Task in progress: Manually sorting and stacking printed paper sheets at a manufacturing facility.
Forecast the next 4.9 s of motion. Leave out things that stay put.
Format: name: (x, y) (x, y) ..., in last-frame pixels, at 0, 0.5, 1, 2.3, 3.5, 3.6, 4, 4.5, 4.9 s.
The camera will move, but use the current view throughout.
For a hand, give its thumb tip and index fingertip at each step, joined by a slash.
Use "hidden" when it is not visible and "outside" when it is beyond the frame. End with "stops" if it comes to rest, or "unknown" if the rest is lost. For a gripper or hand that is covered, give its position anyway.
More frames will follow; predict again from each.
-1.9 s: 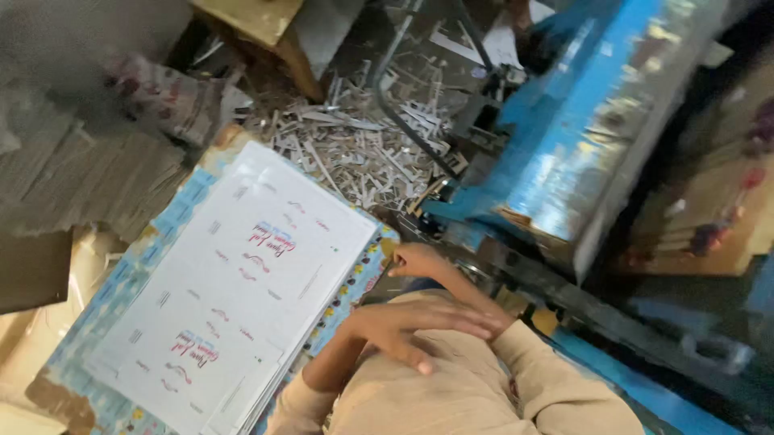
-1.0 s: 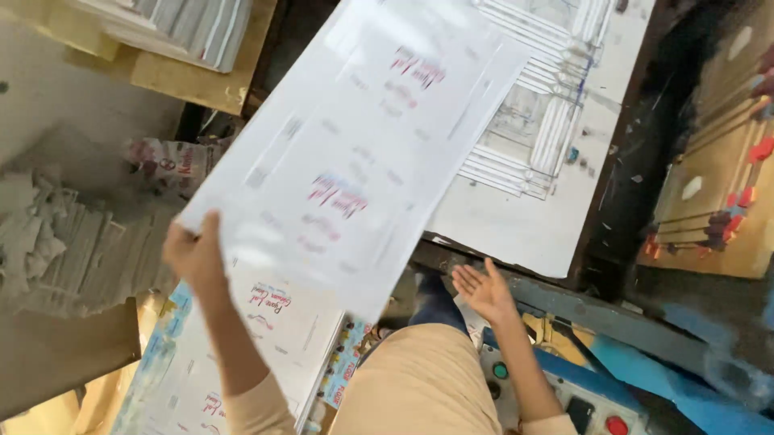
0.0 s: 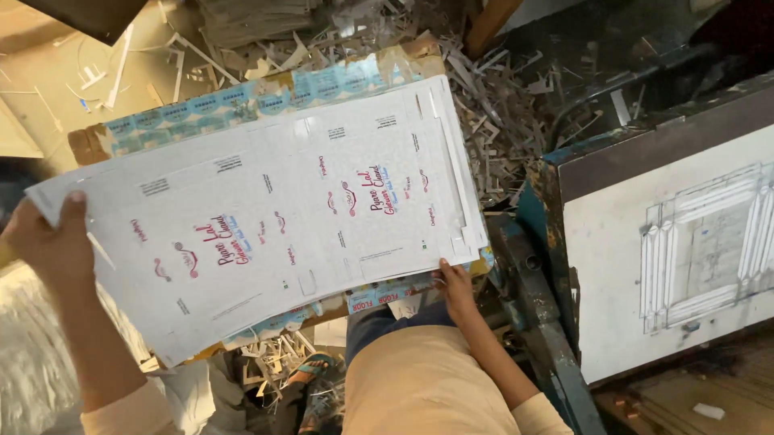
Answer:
white printed paper sheet: (281, 217) (311, 211) (319, 207) (332, 194) (311, 195) (311, 196) (312, 204) stops
left hand: (76, 211)/(72, 205) (155, 172)/(140, 164) (182, 214)/(148, 218) (235, 332)/(204, 322) (231, 332)/(206, 324) (233, 332)/(208, 331) (243, 335)/(213, 332) (380, 309)/(374, 294) (407, 304)/(397, 295)
right hand: (443, 262)/(440, 264) (454, 252)/(452, 254) (454, 249)/(459, 267) (475, 247)/(491, 216) (470, 239)/(481, 222) (473, 232)/(480, 218) (465, 238)/(481, 215) (465, 245)/(487, 223) (470, 239)/(487, 222)

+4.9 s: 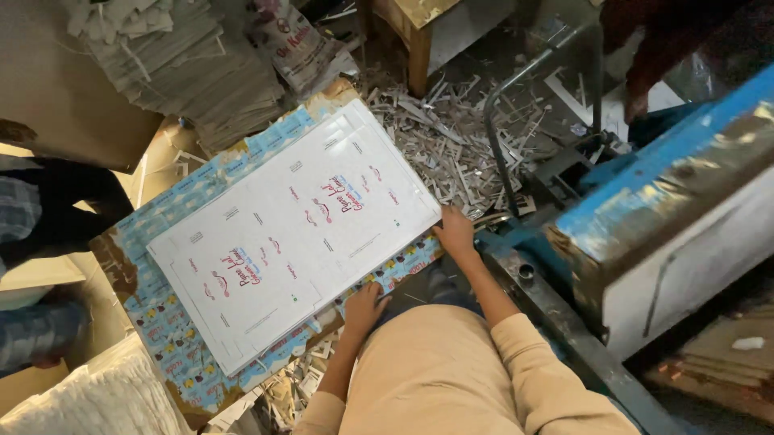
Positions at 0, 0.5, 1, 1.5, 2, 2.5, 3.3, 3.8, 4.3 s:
white printed paper sheet: hidden hidden hidden (767, 172) (602, 115) (279, 211) (275, 225) (272, 229) (282, 234)
left hand: (391, 298)/(379, 292) (390, 297)/(379, 294) (512, 367)/(541, 347) (618, 209)/(602, 180) (467, 122)/(456, 111) (121, 237)/(108, 235) (167, 249)/(144, 252) (199, 307)/(175, 313) (207, 306)/(180, 317)
right hand: (433, 226)/(442, 207) (433, 233)/(442, 215) (464, 257)/(471, 253) (501, 293)/(509, 284) (555, 286)/(528, 280) (432, 214)/(431, 207) (427, 219)/(436, 213) (403, 217)/(427, 198) (406, 222)/(431, 199)

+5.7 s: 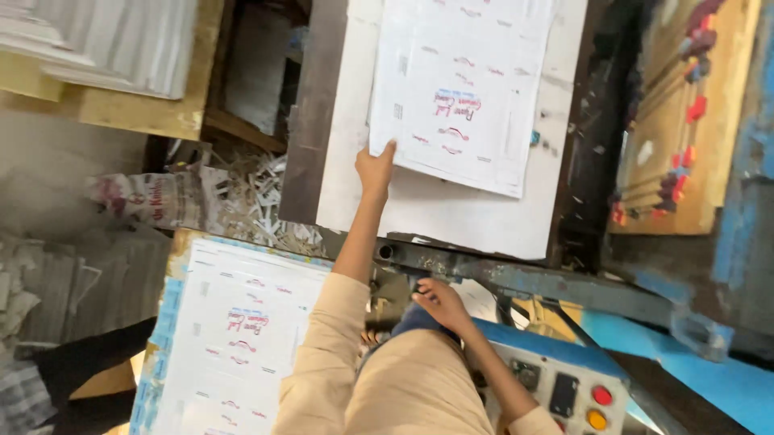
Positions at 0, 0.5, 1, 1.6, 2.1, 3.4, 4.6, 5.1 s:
white printed paper sheet: (466, 42) (315, 237) (201, 422) (214, 398) (226, 385) (232, 375) (240, 381) (240, 382)
left hand: (395, 141)/(389, 144) (177, 327)/(164, 332) outside outside outside outside unknown
right hand: (415, 297)/(418, 282) (431, 252)/(415, 259) (337, 289)/(338, 282) (322, 280)/(326, 272) (315, 287)/(313, 270) (340, 279)/(332, 258) (341, 287)/(329, 264) (342, 288)/(328, 260)

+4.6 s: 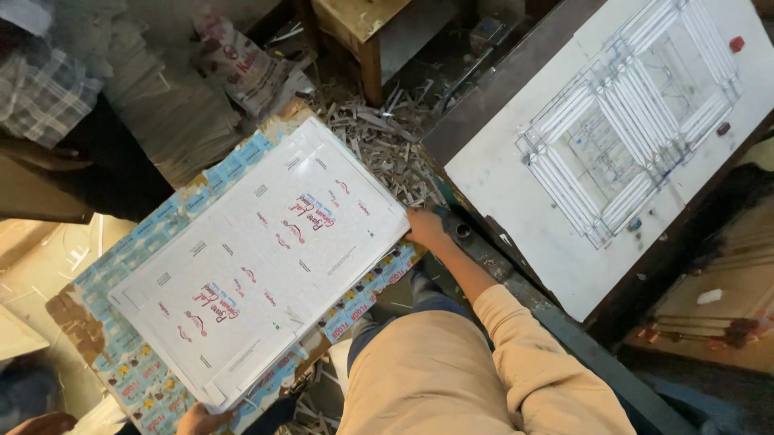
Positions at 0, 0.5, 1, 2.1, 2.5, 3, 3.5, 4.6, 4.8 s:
right hand: (406, 238)/(410, 213) (408, 239)/(413, 209) (405, 240)/(409, 209) (406, 233)/(412, 213) (400, 241)/(405, 242) (370, 263)/(374, 271) (384, 306)/(392, 305) (378, 261)/(381, 268) (387, 262)/(391, 267)

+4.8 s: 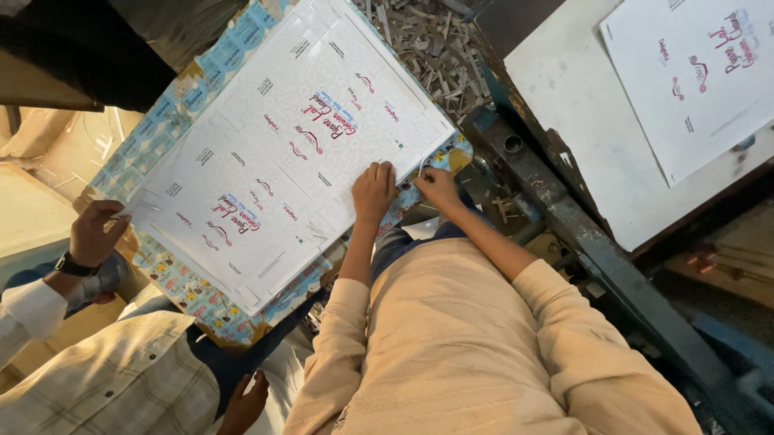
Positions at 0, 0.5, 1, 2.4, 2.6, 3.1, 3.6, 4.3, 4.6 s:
white printed paper sheet: (716, 51) (716, 51) (716, 51) (716, 51) outside outside (316, 158) (208, 195) (236, 163)
white paper trim strip: (431, 147) (424, 128) (439, 73) hidden hidden hidden hidden hidden hidden
left hand: (393, 170)/(389, 168) (400, 170)/(391, 167) (398, 168)/(391, 164) (578, 128)/(597, 97) (654, 95)/(667, 27) (605, 1)/outside (81, 215)/(74, 213) (55, 286)/(54, 286) (108, 223)/(106, 228)
right hand: (416, 181)/(421, 186) (439, 176)/(448, 183) (524, 138)/(522, 149) (475, 229)/(483, 206) (510, 218)/(527, 196) (595, 231)/(580, 223) (513, 150)/(506, 142) (437, 157)/(443, 149) (441, 120)/(448, 111)

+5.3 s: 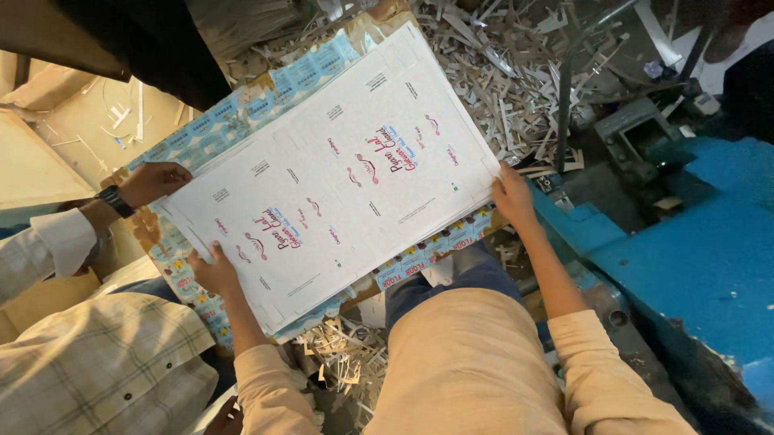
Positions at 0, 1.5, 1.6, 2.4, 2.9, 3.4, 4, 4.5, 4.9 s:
white paper trim strip: hidden hidden hidden (456, 114) (465, 111) (482, 112) (543, 22) outside hidden
left hand: (217, 242)/(199, 248) (231, 259)/(203, 275) (231, 262)/(208, 275) (265, 258)/(232, 267) (401, 248)/(385, 230) (435, 189)/(427, 169) (420, 79)/(411, 49) (427, 80)/(411, 52) (644, 422)/(722, 420)
right hand: (494, 180)/(500, 163) (466, 166)/(481, 138) (454, 164)/(472, 137) (485, 181)/(491, 167) (501, 182)/(503, 171) (524, 152)/(521, 154) (627, 51)/(612, 53) (586, 159)/(631, 132) (523, 277)/(529, 260)

